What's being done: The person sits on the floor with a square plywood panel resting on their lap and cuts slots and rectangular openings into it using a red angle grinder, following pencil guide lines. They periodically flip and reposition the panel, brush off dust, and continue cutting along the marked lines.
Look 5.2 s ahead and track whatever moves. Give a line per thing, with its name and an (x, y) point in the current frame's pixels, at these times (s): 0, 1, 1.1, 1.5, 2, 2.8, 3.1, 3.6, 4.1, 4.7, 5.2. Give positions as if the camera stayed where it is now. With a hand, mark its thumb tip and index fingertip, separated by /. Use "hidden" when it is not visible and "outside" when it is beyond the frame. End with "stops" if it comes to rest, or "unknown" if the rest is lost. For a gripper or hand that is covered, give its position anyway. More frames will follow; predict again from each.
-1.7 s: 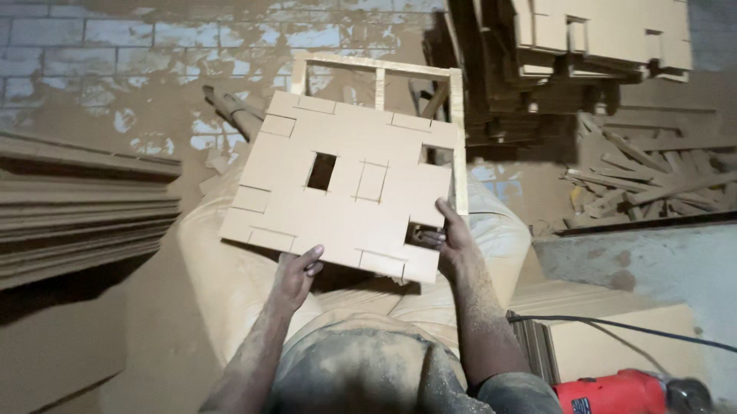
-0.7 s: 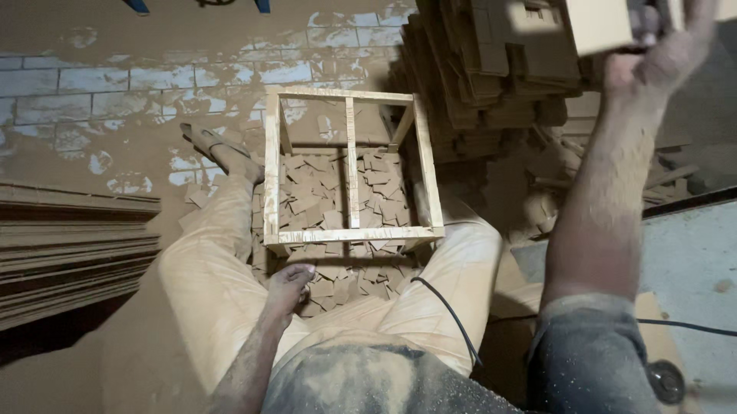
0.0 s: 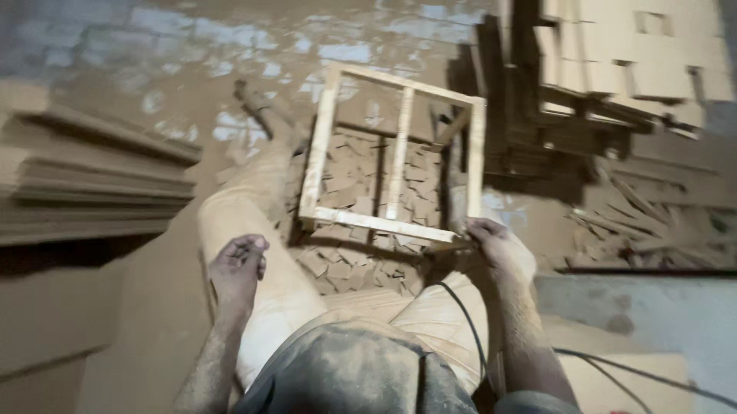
plywood panel with edge slits: hidden outside outside outside outside outside outside (74, 256) (387, 162) (410, 175) (409, 157)
left hand: (261, 240)/(261, 238) outside outside outside outside outside outside (9, 377)/outside (246, 177)/(229, 160) (295, 169)/(285, 148) (302, 167)/(285, 144)

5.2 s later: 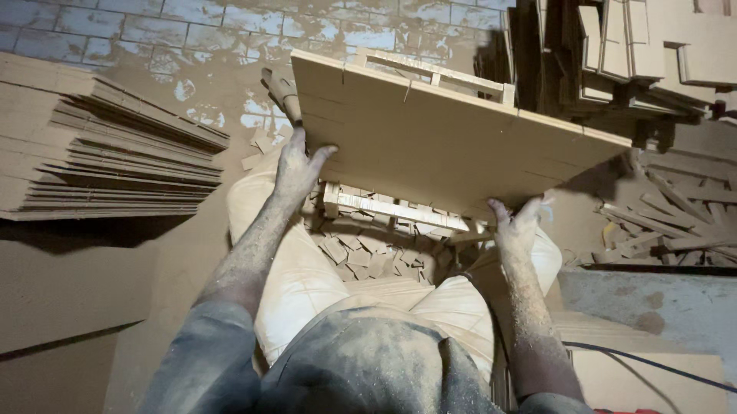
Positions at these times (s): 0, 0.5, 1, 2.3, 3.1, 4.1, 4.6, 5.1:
plywood panel with edge slits: (432, 140) (401, 164) (398, 162) (396, 162) (396, 164) (395, 162) stops
blue binder clip: hidden hidden hidden (419, 246) (484, 190) (479, 192) (480, 185) (480, 185)
blue binder clip: hidden hidden hidden hidden hidden hidden (399, 237) (402, 220)
left hand: (332, 148)/(317, 126) (335, 154)/(327, 121) (330, 178)/(310, 146) (416, 263)/(415, 256) (393, 248)/(393, 200) (394, 247)/(396, 200) (404, 242)/(404, 204) (398, 222)/(399, 219)
right hand: (492, 200)/(531, 186) (470, 200)/(488, 175) (466, 224)/(490, 199) (421, 247)/(417, 238) (487, 181)/(484, 193) (483, 186)/(482, 200) (411, 245)/(412, 228) (398, 228)/(398, 230)

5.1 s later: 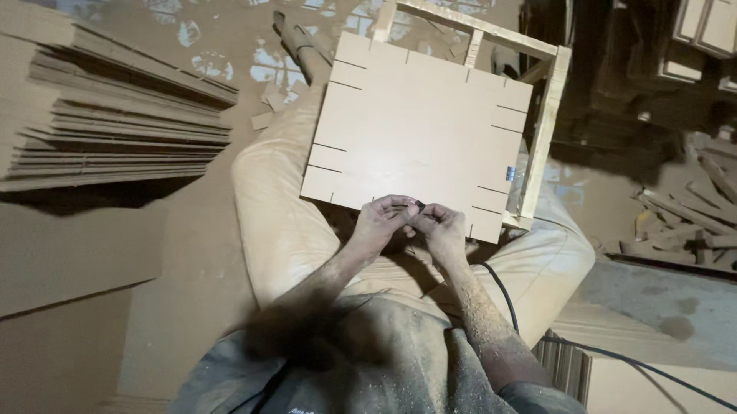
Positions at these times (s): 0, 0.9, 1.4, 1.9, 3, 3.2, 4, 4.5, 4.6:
plywood panel with edge slits: (418, 136) (414, 135) (422, 129) (407, 141) (422, 141) (420, 142) (427, 150) stops
blue binder clip: (417, 208) (320, 96) (468, 55) stops
red angle grinder: outside outside outside outside outside outside outside (585, 309) (551, 278)
left hand: (413, 210)/(414, 204) (318, 74)/(320, 80) (340, 123)/(313, 112) (394, 214)/(359, 190) (342, 197)/(327, 175) (342, 195)/(318, 170) (386, 224)/(383, 215) (473, 350)/(496, 284) (469, 330)/(487, 270)
right hand: (412, 215)/(412, 216) (403, 218)/(421, 180) (420, 183)/(436, 162) (454, 109)/(483, 78) (565, 306)/(618, 307) (625, 384)/(676, 396) (576, 408)/(612, 412) (524, 287)/(535, 248) (503, 262)/(501, 232)

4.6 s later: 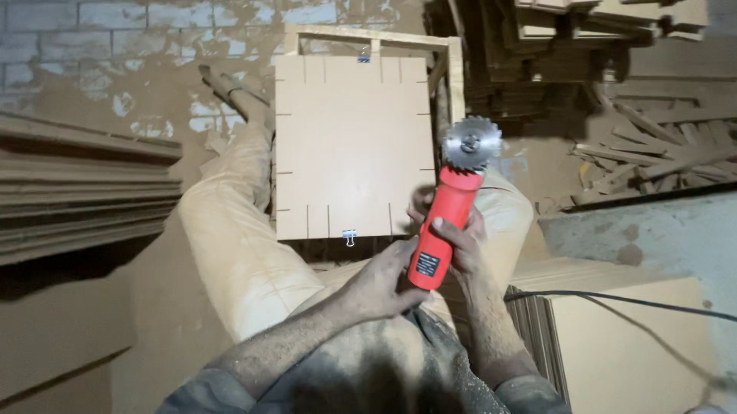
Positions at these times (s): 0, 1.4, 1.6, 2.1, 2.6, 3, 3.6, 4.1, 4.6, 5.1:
plywood panel with edge slits: (355, 145) (355, 137) (355, 135) (354, 133) (355, 134) (354, 134) (347, 119) (348, 125) stops
red angle grinder: (451, 207) (447, 135) (448, 114) (444, 112) (444, 111) (445, 123) (459, 188) (454, 186) (451, 186) (457, 203)
left hand: (426, 294)/(428, 234) (387, 246)/(404, 186) (386, 244)/(400, 188) (387, 241)/(400, 187) (388, 243)/(400, 188) (388, 242)/(400, 188) (390, 222)/(395, 169) stops
right hand: (438, 221)/(434, 198) (433, 156)/(437, 139) (435, 133)/(441, 116) (434, 130)/(439, 118) (430, 133)/(439, 120) (436, 142)/(440, 132) (449, 203)/(459, 182) (445, 202)/(450, 183) (437, 204)/(444, 183) (446, 218)/(451, 200)

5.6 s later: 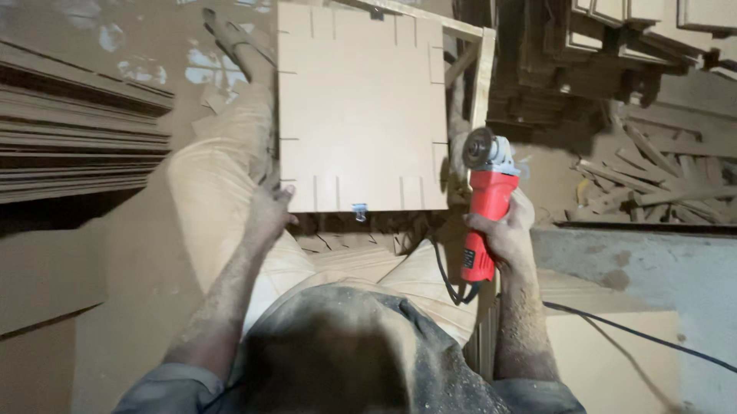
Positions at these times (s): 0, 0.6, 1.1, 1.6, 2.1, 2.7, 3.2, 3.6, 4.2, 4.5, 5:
plywood panel with edge slits: (363, 109) (393, 143) (385, 139) (382, 139) (386, 139) (388, 139) (388, 140) (387, 142) (387, 143) (378, 144) (370, 154)
red angle grinder: (488, 204) (415, 190) (351, 112) (348, 112) (349, 114) (374, 198) (378, 228) (375, 226) (376, 251) (401, 229) (397, 166)
left hand: (292, 189)/(285, 167) (344, 238)/(324, 205) (343, 245)/(326, 202) (342, 246)/(324, 203) (344, 246)/(327, 203) (348, 250)/(349, 251) (349, 249)/(350, 252) (348, 251)/(346, 255) (348, 249)/(347, 253) (332, 240)/(338, 238) (314, 251)/(319, 252)
right hand: (468, 219)/(482, 192) (401, 206)/(411, 184) (342, 132)/(344, 116) (330, 130)/(335, 119) (337, 134)/(338, 125) (360, 217)/(364, 191) (367, 248)/(371, 222) (346, 240)/(365, 222) (363, 273)/(367, 244) (387, 247)/(394, 223) (382, 183)/(386, 164)

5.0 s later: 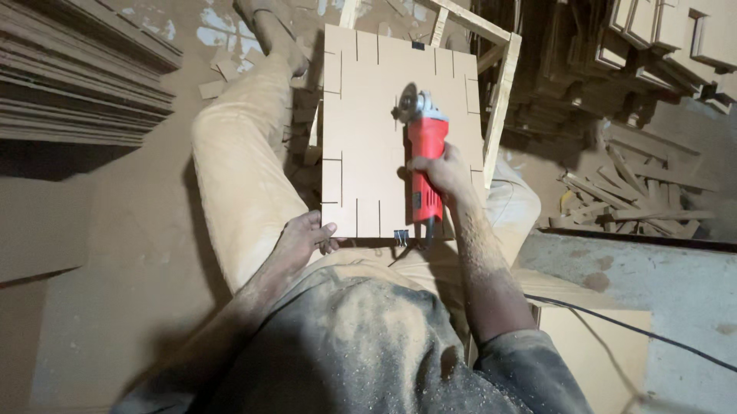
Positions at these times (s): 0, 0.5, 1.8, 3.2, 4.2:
red angle grinder: (427, 149) (421, 137) (456, 141) (454, 198) (451, 203)
right hand: (412, 164)/(416, 147) (399, 153)/(408, 138) (440, 156)/(446, 136) (441, 210)/(454, 187) (434, 216)/(445, 197)

